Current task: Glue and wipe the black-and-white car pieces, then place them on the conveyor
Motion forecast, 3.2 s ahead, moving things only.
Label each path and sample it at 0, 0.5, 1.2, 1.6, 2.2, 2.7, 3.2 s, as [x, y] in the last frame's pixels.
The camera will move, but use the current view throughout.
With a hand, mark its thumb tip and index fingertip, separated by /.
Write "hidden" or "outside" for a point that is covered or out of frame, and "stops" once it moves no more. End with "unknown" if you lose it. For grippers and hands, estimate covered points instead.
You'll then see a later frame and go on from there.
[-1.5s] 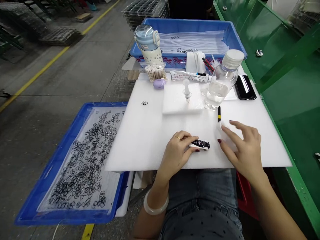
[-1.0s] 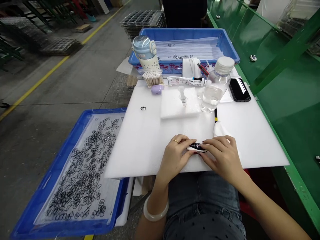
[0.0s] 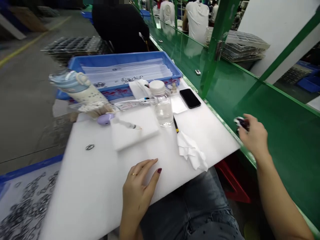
black-and-white toy car: [242, 124] [150, 180] [155, 169] [155, 168] [156, 167] stops
glue syringe: [127, 124] [127, 124] [164, 138] [162, 148] [163, 151] [164, 152] [167, 154]
left hand: [158, 168]/[157, 161] [163, 188]/[157, 167] [168, 167]/[162, 159] stops
right hand: [238, 127]/[241, 117] [143, 134]/[139, 122] [176, 125]/[165, 151] [174, 131]/[172, 157] [180, 130]/[171, 159] [180, 135]/[173, 160] [154, 151]/[174, 163]

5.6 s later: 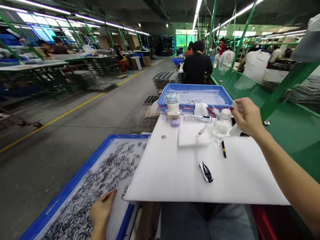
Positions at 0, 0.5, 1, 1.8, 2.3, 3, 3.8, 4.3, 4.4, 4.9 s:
white wiping cloth: [236, 127] [253, 131] [272, 129] [255, 123] [226, 164] [211, 176] [253, 181] [218, 170] stops
clear bottle with white cap: [222, 127] [246, 116] [249, 130] [221, 123] stops
left hand: [112, 189]/[113, 192] [153, 161]/[157, 160] [178, 167]/[181, 168] [194, 168]/[193, 166] [198, 170]/[200, 171] [203, 174]/[201, 173] [209, 174]/[210, 170] [204, 174]/[204, 167] [203, 174]/[204, 168] [203, 175]/[205, 164]
right hand: [231, 110]/[232, 108] [264, 111]/[264, 114] [270, 116]/[270, 114] [267, 107]/[266, 112] [218, 166]/[223, 167] [212, 181]/[205, 179] [264, 160]/[264, 166] [211, 169]/[211, 172] [211, 170]/[211, 172] [215, 171]/[213, 172]

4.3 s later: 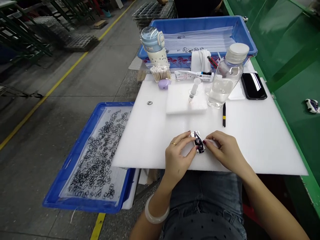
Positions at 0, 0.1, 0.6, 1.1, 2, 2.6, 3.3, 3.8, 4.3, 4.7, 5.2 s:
black-and-white toy car: [198, 142] [198, 142] [198, 142] [198, 146] [199, 145] outside outside outside outside outside hidden
black-and-white toy car: [313, 106] [313, 106] [313, 106] [313, 106] [313, 106] outside [195, 157] [194, 157] [189, 152] stops
white wiping cloth: [212, 143] [211, 143] [212, 142] [217, 156] [238, 143] stops
glue syringe: [194, 89] [194, 89] [194, 89] [194, 89] [194, 89] [194, 89] [194, 89] [194, 90] [229, 129] [218, 133] [219, 134]
left hand: [195, 145]/[196, 139] [194, 145]/[196, 139] [195, 146]/[198, 135] [198, 149]/[199, 140] [193, 146]/[197, 136] [195, 148]/[197, 141] [192, 161]/[192, 143] [198, 156]/[197, 140] [198, 151]/[199, 142] [198, 151]/[198, 147] [197, 150]/[199, 143]
right hand: [205, 141]/[205, 144] [205, 141]/[205, 144] [209, 143]/[207, 143] [205, 154]/[201, 150] [204, 147]/[199, 138] outside [202, 125]/[199, 125] [188, 92]/[187, 98] [262, 110]/[223, 146] [244, 114]/[219, 147] [244, 114]/[220, 147]

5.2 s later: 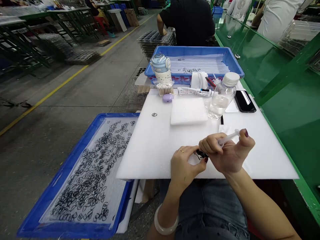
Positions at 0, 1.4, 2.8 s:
white wiping cloth: [226, 131] [226, 131] [222, 165]
glue syringe: [224, 141] [196, 110] [196, 110]
left hand: [201, 158]/[202, 151] [198, 160]/[201, 148] [220, 139]/[217, 148]
right hand: [242, 125]/[224, 152] [230, 117]/[225, 119] [232, 149]/[227, 157]

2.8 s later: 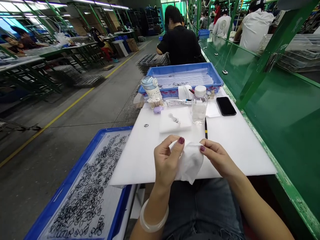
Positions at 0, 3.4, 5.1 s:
white wiping cloth: [189, 160] [225, 78] [172, 155]
clear bottle with white cap: [199, 105] [205, 100] [194, 103]
left hand: [183, 138]/[185, 147] [94, 180]/[91, 180] unknown
right hand: [199, 146]/[199, 155] [217, 83]/[221, 73] [178, 158]/[176, 157]

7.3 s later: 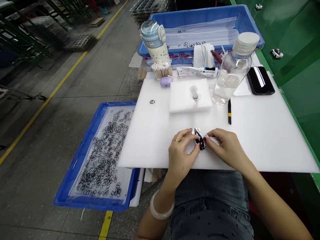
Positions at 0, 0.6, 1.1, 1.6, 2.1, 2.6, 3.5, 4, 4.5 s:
black-and-white toy car: [199, 139] [199, 143] [199, 143] [197, 143] [201, 142] [200, 143] [295, 128] outside outside
white wiping cloth: [213, 139] [215, 141] [213, 141] [207, 144] [220, 138] [237, 126] stops
right hand: [206, 138]/[206, 141] [207, 140]/[205, 140] [207, 141]/[206, 140] [211, 149]/[206, 148] [213, 142]/[215, 136] [210, 147]/[204, 142] [281, 135]/[290, 121] [270, 91]/[273, 84] [273, 76]/[271, 76]

